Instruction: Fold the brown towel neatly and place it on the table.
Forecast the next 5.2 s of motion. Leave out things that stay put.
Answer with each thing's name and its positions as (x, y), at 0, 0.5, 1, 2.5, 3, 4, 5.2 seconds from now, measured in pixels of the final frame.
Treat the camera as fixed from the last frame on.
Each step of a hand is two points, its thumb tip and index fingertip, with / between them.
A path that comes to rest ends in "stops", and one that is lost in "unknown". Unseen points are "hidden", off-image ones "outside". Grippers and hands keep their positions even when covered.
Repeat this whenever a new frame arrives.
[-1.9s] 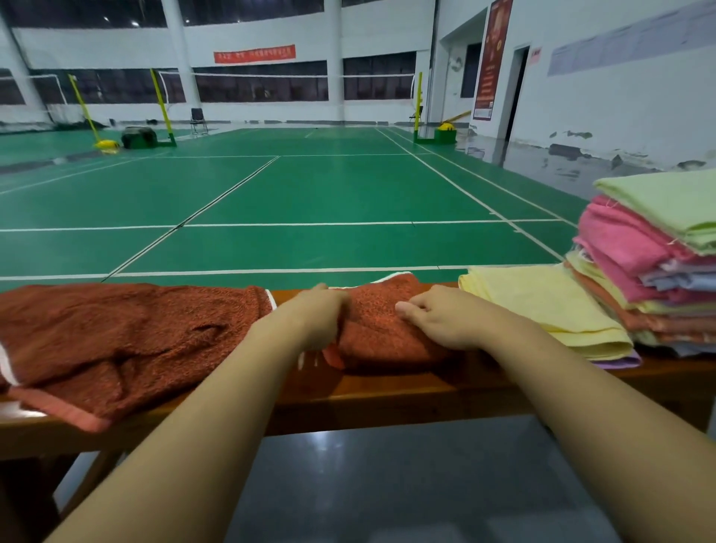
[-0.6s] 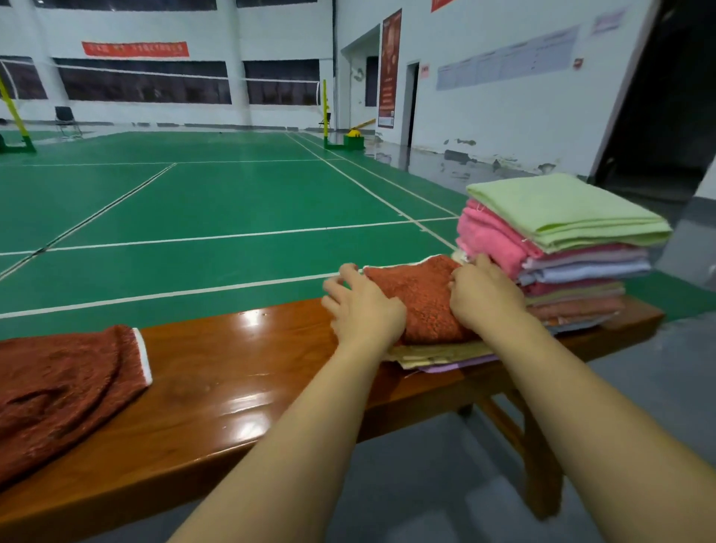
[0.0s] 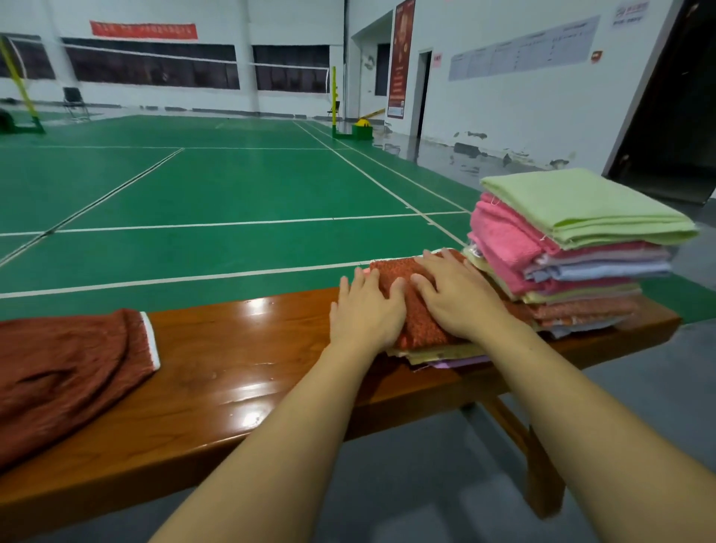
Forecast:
brown towel: (62, 375) (62, 375) outside (213, 324) (216, 296) (212, 235) (255, 336)
left hand: (399, 280)/(376, 268) (179, 327)/(156, 316) (171, 338)/(175, 338) (136, 213)/(109, 241) (147, 220)/(161, 248) (95, 93)/(31, 143) (93, 367)/outside
right hand: (415, 273)/(415, 254) (222, 312)/(228, 296) (156, 291)/(166, 308) (306, 224)/(347, 245) (358, 175)/(362, 200) (344, 99)/(404, 126) (448, 285)/(490, 287)

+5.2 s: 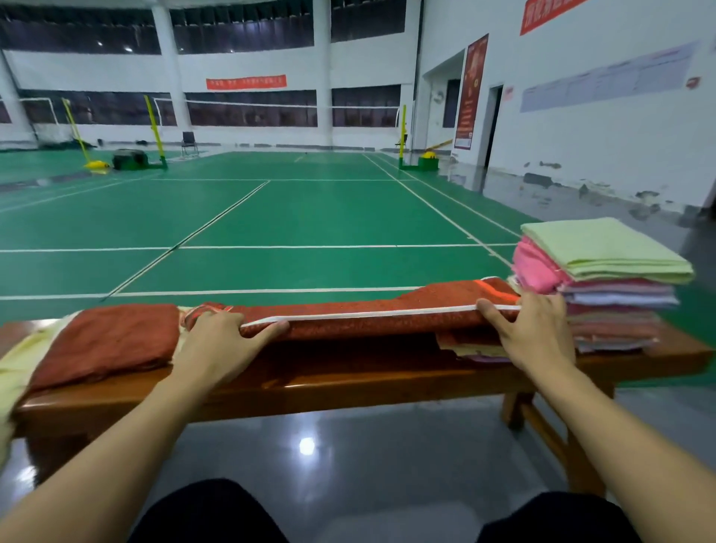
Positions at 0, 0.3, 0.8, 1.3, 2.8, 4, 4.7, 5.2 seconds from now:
brown towel: (364, 316) (364, 345) (344, 348) (341, 350) (314, 353) (307, 371) (215, 360) (235, 368)
left hand: (283, 323)/(234, 349) (295, 338)/(243, 373) (425, 314)/(404, 327) (519, 301)/(490, 296) (252, 324)/(219, 327) (323, 336)/(310, 344) (129, 354)/(133, 342) (186, 314)/(170, 332)
right hand: (482, 299)/(518, 304) (481, 317)/(510, 351) (477, 275)/(482, 283) (474, 267)/(472, 277) (312, 256)/(317, 245) (317, 263)/(321, 252) (196, 259)/(207, 276) (274, 300)/(281, 298)

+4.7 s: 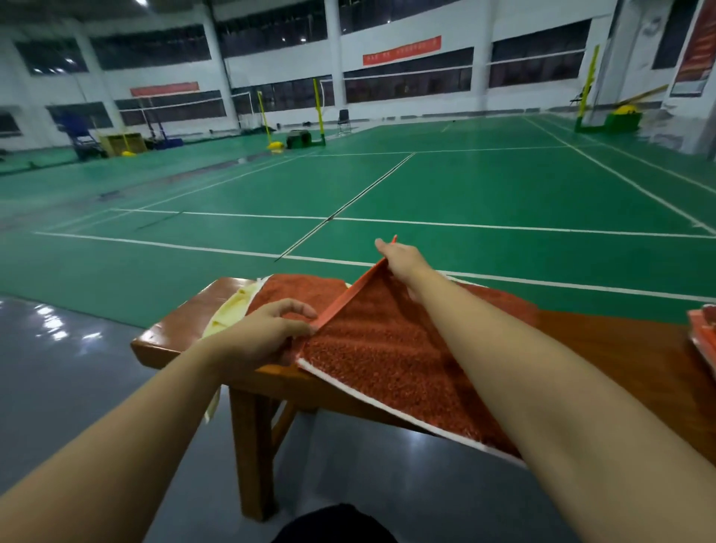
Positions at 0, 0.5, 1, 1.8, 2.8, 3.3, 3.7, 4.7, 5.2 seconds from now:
brown towel: (386, 353) (405, 364) (418, 367) (475, 303) (529, 366) (560, 371) (584, 361) (518, 358) (542, 350)
left hand: (314, 334)/(317, 322) (361, 296)/(344, 312) (370, 295)/(342, 296) (366, 218)/(368, 215) (440, 316)/(426, 294) (535, 346)/(521, 320) (568, 343)/(547, 316) (451, 285)/(457, 304) (500, 307)/(469, 325)
right hand: (373, 237)/(378, 255) (454, 293)/(460, 291) (500, 336)/(537, 353) (593, 247)/(600, 252) (606, 361)/(641, 323) (645, 367)/(631, 358) (684, 339)/(678, 312) (519, 284)/(510, 285) (564, 325)/(573, 341)

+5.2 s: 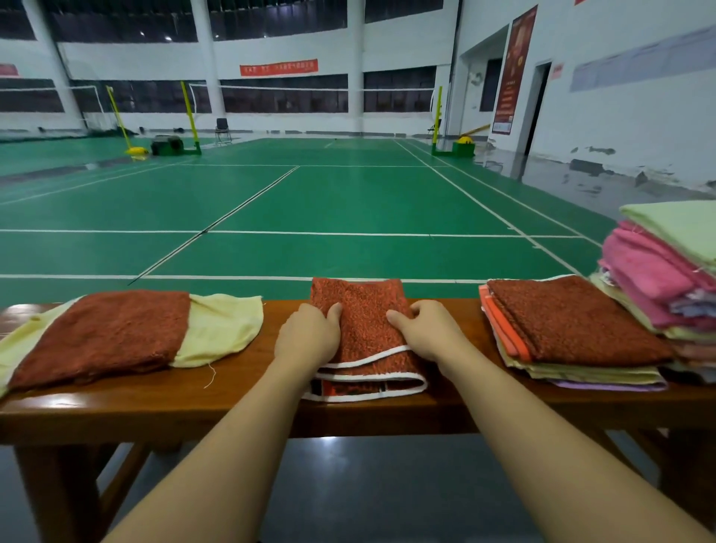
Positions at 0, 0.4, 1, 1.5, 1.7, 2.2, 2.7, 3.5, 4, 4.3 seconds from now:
brown towel: (364, 334) (469, 292) (541, 317) (570, 304) stops
brown towel: (106, 335) (106, 335) (106, 335) (106, 335) (106, 335) (106, 335) (97, 335) (122, 319) (335, 327) (381, 330)
left hand: (337, 300)/(315, 322) (439, 254)/(426, 279) (532, 288)/(512, 277) (521, 287)/(501, 269) (466, 279)/(445, 258) (279, 298)/(254, 280) (187, 326)/(159, 312) (181, 261)/(181, 263) (330, 287)/(320, 282) (379, 306)/(379, 310)
right hand: (386, 309)/(398, 323) (502, 257)/(516, 251) (543, 287)/(537, 275) (546, 282)/(547, 265) (502, 269)/(505, 247) (324, 303)/(327, 283) (211, 349)/(221, 341) (243, 271)/(239, 287) (360, 271)/(353, 282) (402, 274)/(398, 294)

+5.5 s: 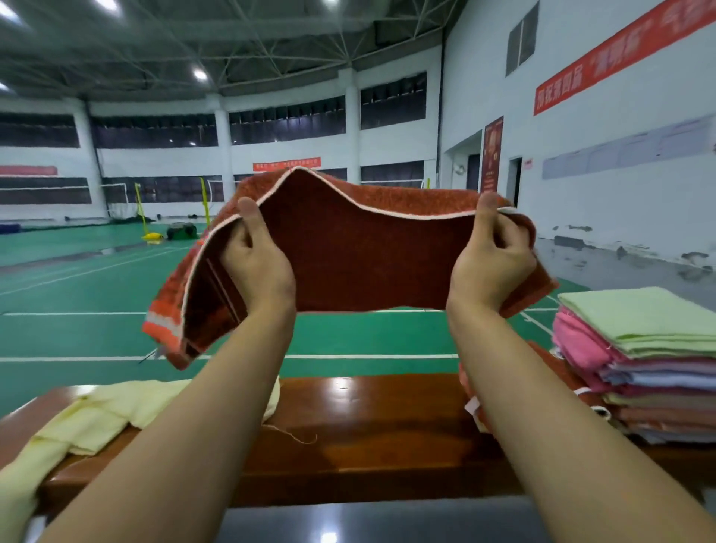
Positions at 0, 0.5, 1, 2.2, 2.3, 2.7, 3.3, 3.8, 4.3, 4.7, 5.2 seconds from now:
brown towel: (358, 246) (335, 350) (323, 439) (308, 436) (303, 436) (296, 426) (344, 434) (345, 436) (348, 444) (338, 457) (328, 456)
left hand: (240, 200)/(280, 217) (189, 222)/(210, 233) (265, 391)/(236, 384) (461, 414)/(439, 417) (451, 410)/(441, 422) (407, 360)/(423, 381) (469, 338)/(488, 355) (421, 366)/(433, 384) (329, 420)/(338, 442) (298, 438)/(301, 471) (285, 432)/(287, 467)
right hand: (495, 196)/(469, 222) (442, 228)/(450, 241) (393, 388)/(401, 380) (421, 368)/(442, 377) (419, 356)/(430, 364) (431, 308)/(433, 314) (504, 289)/(513, 291) (434, 311)/(447, 302) (315, 404)/(333, 410) (324, 414)/(311, 416) (317, 399)/(317, 399)

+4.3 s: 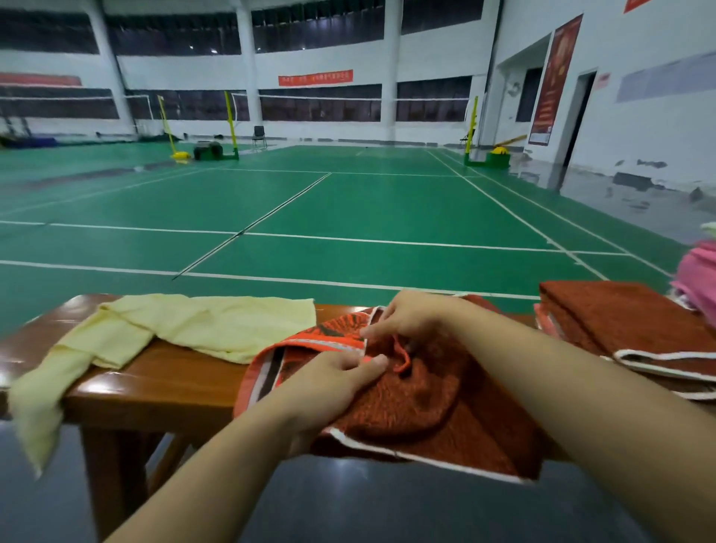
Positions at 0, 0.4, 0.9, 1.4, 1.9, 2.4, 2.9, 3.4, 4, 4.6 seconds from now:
brown towel: (414, 392) (407, 404) (397, 402) (388, 406) (389, 408) (396, 404) (352, 385) (342, 397) (344, 379) (405, 295)
left hand: (387, 359)/(397, 385) (348, 376)/(350, 413) (331, 368)/(332, 405) (333, 364)/(325, 411) (333, 362)/(321, 399) (330, 356)/(322, 398) (254, 353)/(252, 377) (241, 345)/(230, 358) (236, 331)/(230, 337) (315, 202)/(308, 207)
right hand: (361, 336)/(381, 343) (374, 349)/(356, 348) (366, 331)/(366, 331) (338, 360)/(339, 365) (337, 366)/(331, 365) (340, 313)/(341, 314) (315, 255)/(322, 256) (313, 285)/(319, 287) (325, 259)/(332, 262) (456, 182)/(459, 180)

